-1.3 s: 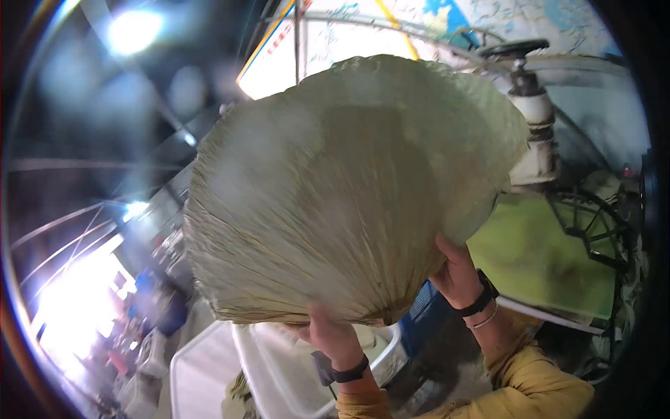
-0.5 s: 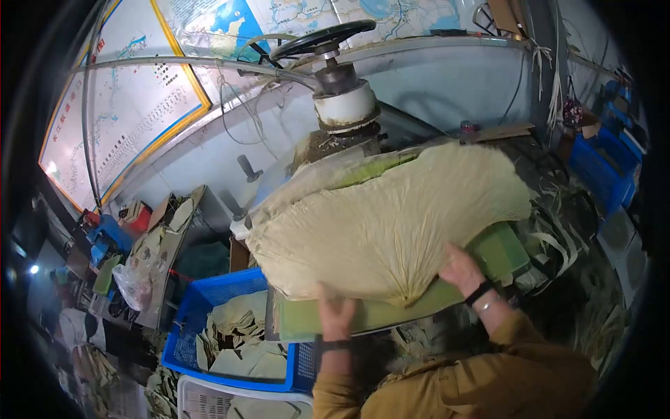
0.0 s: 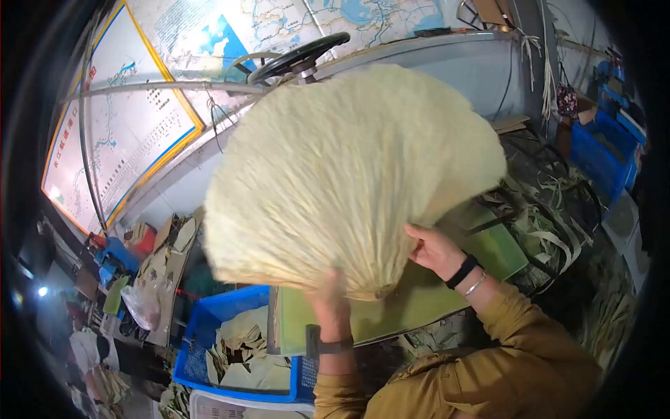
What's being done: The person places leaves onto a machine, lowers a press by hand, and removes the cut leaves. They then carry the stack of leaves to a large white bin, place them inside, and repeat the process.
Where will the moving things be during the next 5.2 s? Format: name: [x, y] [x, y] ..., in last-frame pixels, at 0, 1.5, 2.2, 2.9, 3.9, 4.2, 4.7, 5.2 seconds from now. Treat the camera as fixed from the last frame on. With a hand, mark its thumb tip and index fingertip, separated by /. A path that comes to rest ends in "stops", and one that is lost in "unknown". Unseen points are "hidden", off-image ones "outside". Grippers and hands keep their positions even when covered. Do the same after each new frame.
stack of dried lotus leaves: [351, 183] [346, 161] [365, 305] [378, 277] [393, 280] stops
fan-shaped black metal cutting die: [513, 225] hidden [449, 203] [444, 214] [379, 264] [392, 251] [392, 252] [387, 257]
left hand: [337, 268]/[314, 256] [348, 274]/[336, 243] [342, 340]/[344, 335] [362, 307]/[363, 306] [317, 322]/[311, 315] [314, 302]/[307, 279] [315, 291]/[311, 280] [305, 291]/[306, 272]
right hand: [407, 225]/[396, 221] [487, 188]/[467, 166] [478, 200]/[474, 185] [507, 197]/[497, 185] [418, 251]/[408, 239] [457, 235]/[448, 220] [469, 252]/[471, 242] [479, 256]/[488, 238]

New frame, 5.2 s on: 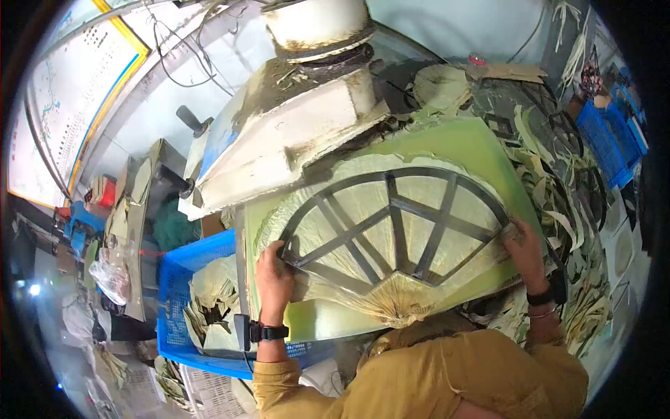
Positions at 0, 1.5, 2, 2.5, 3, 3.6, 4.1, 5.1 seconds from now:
blue and white press swing head with handles: [277, 131] [310, 212] [377, 205] [381, 209] [350, 203] [270, 178] [255, 155] [278, 144]
ragged leaf trimmings: hidden hidden hidden hidden hidden [296, 352] [296, 352] [343, 333]
left hand: [282, 269]/[282, 244] [154, 272]/[151, 271] [300, 335]/[314, 320] [310, 329]/[318, 314] [231, 290]/[236, 285] [197, 246]/[197, 244] [171, 193]/[174, 192] [385, 285]/[389, 269]
right hand: [506, 240]/[517, 218] [485, 277]/[497, 253] [516, 276]/[497, 285] [497, 283]/[481, 287] [436, 353]/[402, 305] [400, 135]/[399, 121] [336, 169]/[335, 145] [453, 292]/[434, 276]

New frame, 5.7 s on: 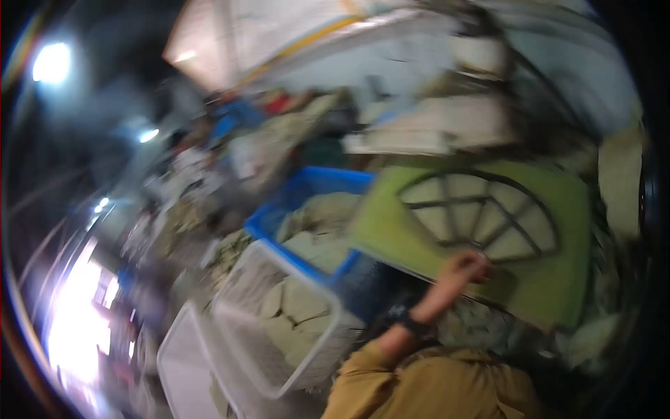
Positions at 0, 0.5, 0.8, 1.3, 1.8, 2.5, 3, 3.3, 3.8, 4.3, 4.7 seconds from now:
stack of dried lotus leaves: [476, 215] [476, 215] [476, 215] [460, 225] [464, 215] [469, 244] [431, 209] [510, 248] [490, 258] [326, 321] [262, 334]
fan-shaped black metal cutting die: [478, 213] [478, 213] [478, 210] [471, 251] [472, 237] [567, 217] [562, 209] [571, 192] [571, 192] [571, 192] hidden
wedge-shaped stack of cut leaves: hidden hidden hidden hidden hidden [507, 251] [507, 251] [512, 249] [493, 260] [319, 330] [257, 341]
left hand: [482, 262]/[485, 263] [434, 237]/[429, 233] [427, 242]/[429, 227] [414, 263]/[415, 254] [405, 241]/[404, 230] [408, 257]/[410, 277] [433, 249]/[432, 251] [497, 291]/[504, 270] [468, 277]/[473, 274] [286, 366]/[292, 355] [244, 372]/[243, 372]

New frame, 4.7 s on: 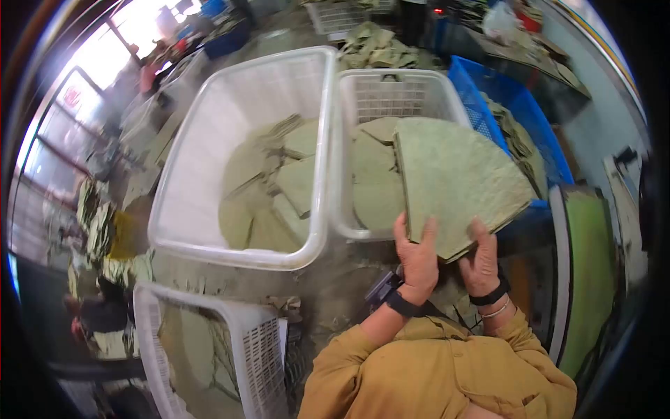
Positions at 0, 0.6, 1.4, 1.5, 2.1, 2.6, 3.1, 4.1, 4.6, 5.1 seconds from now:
stack of dried lotus leaves: [455, 183] [248, 71] [305, 154] [300, 150] [298, 155] [298, 155] [298, 155] [298, 155] hidden hidden
wedge-shaped stack of cut leaves: [457, 189] [249, 71] [302, 155] [296, 151] [305, 165] [305, 165] hidden hidden hidden hidden
left hand: [431, 219]/[414, 210] [222, 99]/[206, 91] [278, 155]/[276, 157] [264, 141]/[265, 144] [179, 375]/[130, 342] unknown
right hand: [475, 222]/[470, 207] [314, 154]/[310, 129] [296, 227]/[288, 219] [297, 229]/[289, 221] outside unknown

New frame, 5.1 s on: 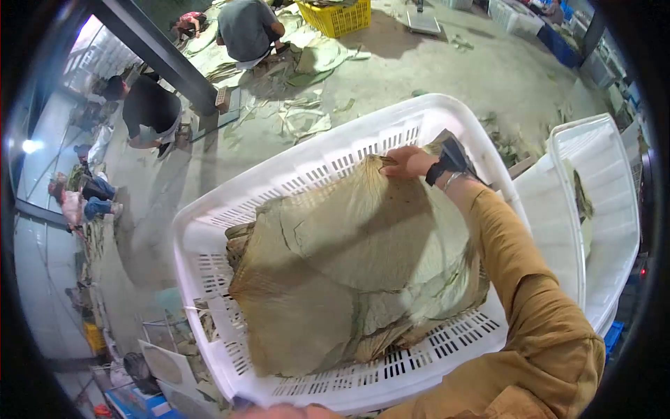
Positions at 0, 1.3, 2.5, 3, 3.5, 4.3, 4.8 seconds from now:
stack of dried lotus leaves: [366, 225] [452, 339] hidden hidden hidden hidden hidden
left hand: outside [382, 382]/[416, 334] unknown
right hand: [384, 175]/[392, 159] [476, 372]/[458, 364] unknown

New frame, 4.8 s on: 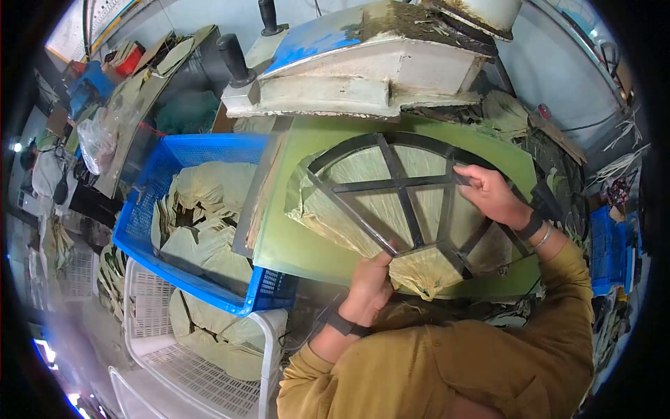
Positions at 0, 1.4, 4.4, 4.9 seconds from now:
fan-shaped black metal cutting die: [419, 201] [423, 207] [516, 246] [516, 246]
blue and white press swing head with handles: [356, 63] [356, 63] hidden [404, 141]
stack of dried lotus leaves: [408, 215] [439, 209] [439, 209] hidden
left hand: [393, 243]/[395, 239] [366, 267]/[362, 271] unknown
right hand: [463, 192]/[457, 174] [457, 199]/[456, 199] unknown

